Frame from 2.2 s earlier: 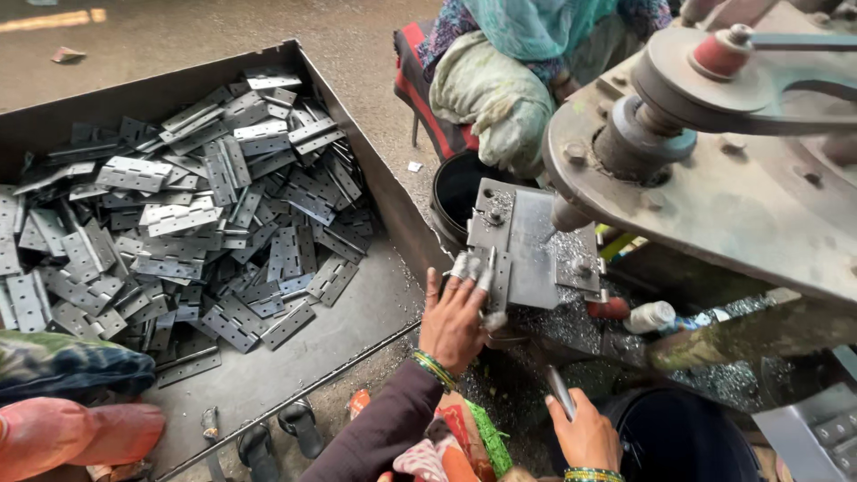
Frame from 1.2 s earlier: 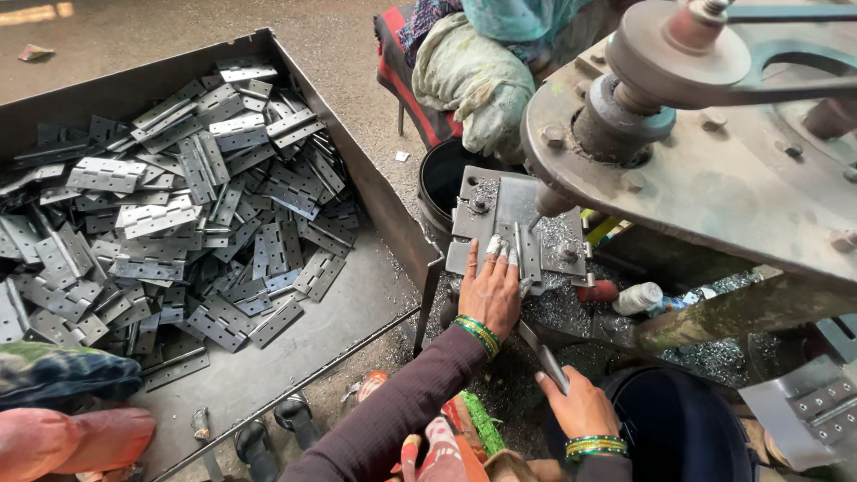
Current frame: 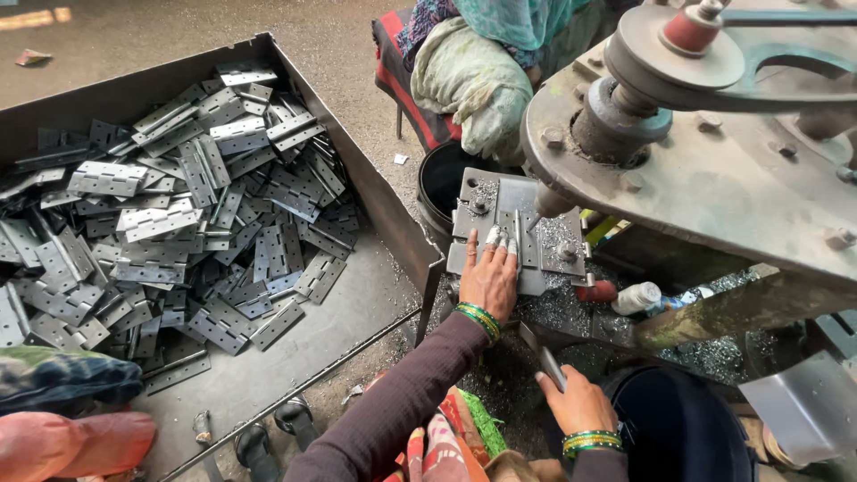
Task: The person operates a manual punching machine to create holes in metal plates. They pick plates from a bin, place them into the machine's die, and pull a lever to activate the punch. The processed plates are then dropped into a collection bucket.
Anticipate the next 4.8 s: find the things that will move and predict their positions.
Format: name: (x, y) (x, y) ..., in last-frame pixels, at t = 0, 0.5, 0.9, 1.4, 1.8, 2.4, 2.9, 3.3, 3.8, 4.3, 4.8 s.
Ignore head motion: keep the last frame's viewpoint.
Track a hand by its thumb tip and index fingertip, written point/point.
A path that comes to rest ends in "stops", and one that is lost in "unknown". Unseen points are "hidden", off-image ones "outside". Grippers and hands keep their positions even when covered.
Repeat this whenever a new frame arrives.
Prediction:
steel hinge plate: (517, 238) (518, 234) (517, 219) (517, 204) (514, 209) (524, 283) (512, 245) (521, 255) (517, 255) (513, 248) (516, 234)
metal machine lever: (548, 361) (534, 363) (532, 372) (534, 365) (542, 366) (546, 357) (546, 360) (544, 357) (543, 360) (531, 369) (531, 369)
left hand: (503, 269)/(506, 250) (501, 264)/(506, 241) (503, 249)/(505, 228) (510, 233)/(508, 220) (520, 244)/(507, 214) (531, 286)/(529, 272) (537, 293)/(533, 265) (516, 294)/(507, 269) (505, 287)/(502, 270) (500, 283)/(500, 263) (502, 264)/(503, 250)
right hand: (540, 377)/(555, 386) (533, 382)/(550, 393) (526, 386)/(543, 400) (533, 389)/(549, 408) (539, 386)/(555, 397) (542, 375)/(559, 392) (543, 376)/(560, 386) (540, 377)/(560, 386) (538, 377)/(553, 384) (527, 382)/(545, 401) (524, 383)/(539, 400)

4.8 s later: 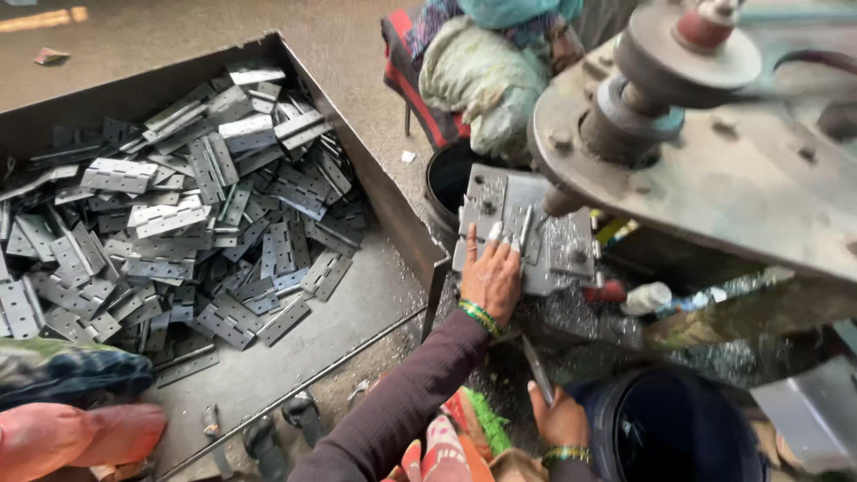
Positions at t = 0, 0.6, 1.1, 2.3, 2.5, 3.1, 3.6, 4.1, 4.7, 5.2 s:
steel hinge plate: (524, 233) (523, 229) (524, 228) (524, 222) (527, 219) (527, 202) (523, 178) hidden hidden hidden
metal machine lever: (537, 370) (541, 368) (544, 368) (554, 368) (540, 373) (538, 372) (568, 366) (569, 356) stops
left hand: (508, 263)/(510, 249) (505, 266)/(510, 263) (505, 258)/(508, 250) (513, 251)/(516, 244) (507, 253)/(512, 239) (507, 238)/(515, 226) (523, 264)/(515, 219) (423, 380)/(435, 354) (426, 386)/(436, 364) (428, 391)/(440, 366)
right hand: (530, 383)/(545, 401) (536, 385)/(552, 401) (540, 385)/(557, 396) (549, 386)/(564, 399) (534, 386)/(551, 401) (535, 386)/(548, 401) (560, 375)/(577, 361) outside/(546, 447) outside/(524, 447) outside/(562, 472)

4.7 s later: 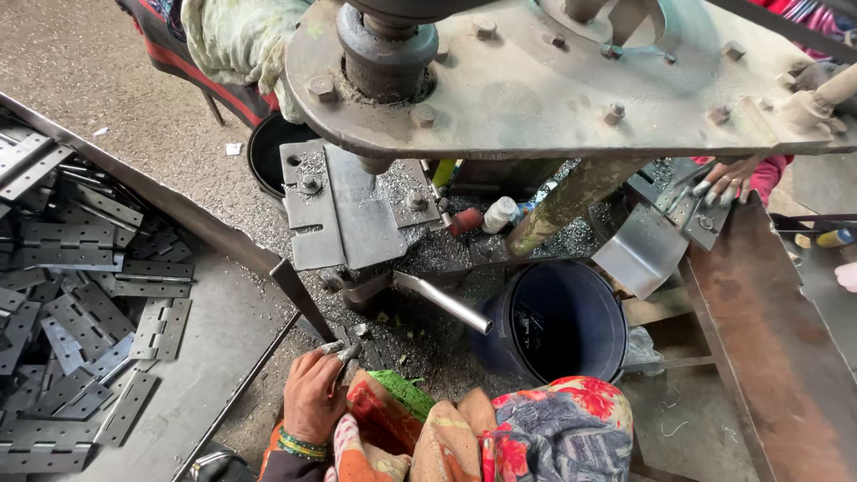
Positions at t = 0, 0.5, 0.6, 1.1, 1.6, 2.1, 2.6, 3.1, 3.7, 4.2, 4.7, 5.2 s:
steel hinge plate: (159, 328) (159, 328) (159, 328) (159, 328) (159, 328) (191, 360) (352, 237) (372, 225) (374, 222) (367, 217) (365, 203) (362, 186)
metal machine lever: (445, 303) (445, 303) (445, 303) (445, 303) (453, 267) (449, 284) (443, 289) (438, 289) (440, 299) (436, 303) (435, 314) (434, 314)
left hand: (341, 383)/(341, 359) (344, 388)/(345, 360) (343, 386)/(344, 358) (327, 359)/(315, 347) (201, 328)/(148, 331) (211, 348)/(194, 345) (393, 261)/(394, 240) (392, 252)/(367, 219) (389, 253)/(369, 217) (372, 247)/(363, 219) (373, 229)/(365, 208) (368, 214)/(360, 194)
right hand: (463, 460)/(427, 416) (505, 474)/(463, 423) (480, 466)/(445, 418) (460, 331)/(466, 301) (473, 281)/(484, 272) (458, 293)/(470, 281) (447, 295)/(459, 286) (441, 300)/(460, 298) (444, 308)/(464, 315) (443, 314)/(461, 320) (437, 321)/(452, 321) (435, 325)/(454, 329)

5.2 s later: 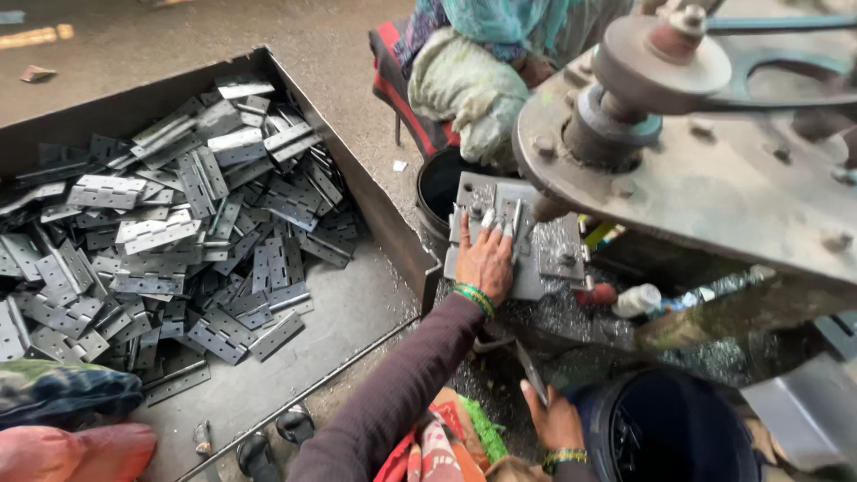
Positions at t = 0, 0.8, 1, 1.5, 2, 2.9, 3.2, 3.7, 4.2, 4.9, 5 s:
steel hinge plate: (514, 228) (512, 213) (513, 212) (512, 213) (518, 210) (518, 243) (513, 260) (510, 253) (510, 254) (511, 238) (511, 235)
metal machine lever: (530, 372) (542, 362) (537, 368) (547, 360) (537, 371) (542, 358) (542, 359) (533, 374) stops
left hand: (504, 254)/(503, 235) (504, 237)/(505, 218) (503, 238)/(503, 222) (503, 237)/(504, 221) (512, 230)/(510, 211) (524, 286)/(525, 266) (512, 297)/(513, 264) (504, 284)/(501, 258) (499, 287)/(499, 262) (502, 266)/(499, 249) (504, 269)/(502, 246)
right hand: (525, 383)/(541, 397) (538, 377)/(556, 394) (534, 384)/(552, 400) (542, 377)/(560, 389) (533, 386)/(551, 405) (539, 375)/(555, 387) (536, 375)/(554, 385) (527, 389)/(543, 405) stops

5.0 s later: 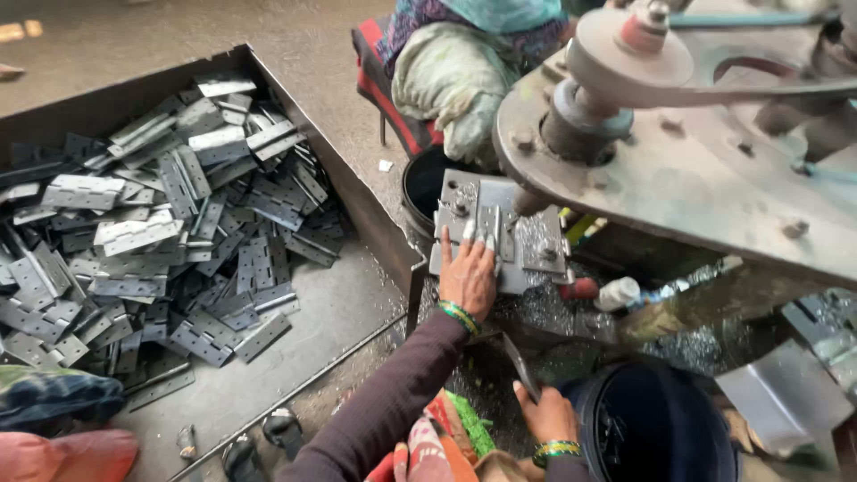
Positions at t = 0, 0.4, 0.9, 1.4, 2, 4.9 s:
metal machine lever: (521, 367) (523, 362) (531, 358) (523, 360) (522, 367) (496, 362)
left hand: (489, 265)/(487, 243) (487, 272)/(490, 252) (483, 268)/(489, 250) (483, 258)/(487, 242) (487, 248)/(490, 237) unknown
right hand: (516, 381)/(533, 396) (522, 379)/(538, 393) (530, 377)/(543, 387) (521, 378)/(537, 389) (518, 384)/(536, 398) (495, 380)/(510, 393)

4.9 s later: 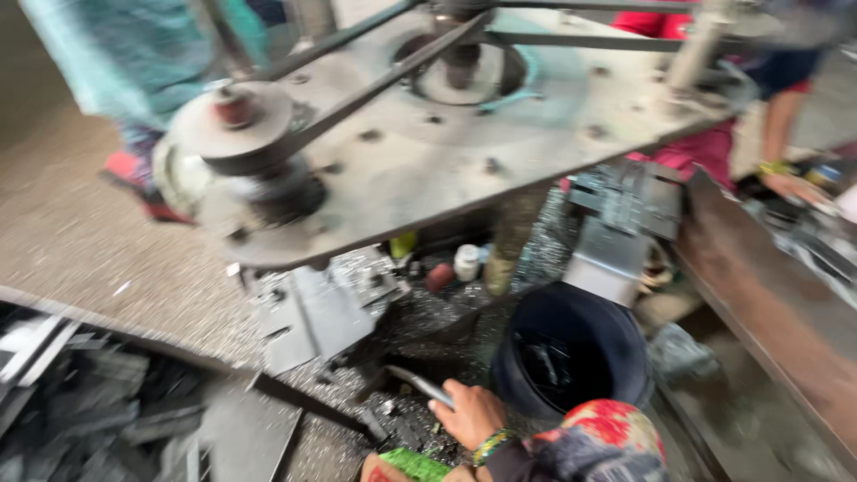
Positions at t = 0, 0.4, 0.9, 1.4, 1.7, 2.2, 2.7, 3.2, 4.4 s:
steel hinge plate: hidden (319, 336) (339, 316) (343, 304) (345, 305) (342, 300) (338, 287) (332, 274) (325, 264)
metal machine lever: (423, 386) (447, 371) (450, 361) (444, 366) (446, 353) (447, 367) stops
right hand: (431, 402)/(451, 401) (453, 387)/(470, 385) (456, 383)/(474, 374) (456, 371)/(467, 381) (450, 364)/(472, 367) (448, 375)/(471, 380) (447, 379)/(463, 373) (449, 380)/(473, 383) (450, 376)/(469, 374)

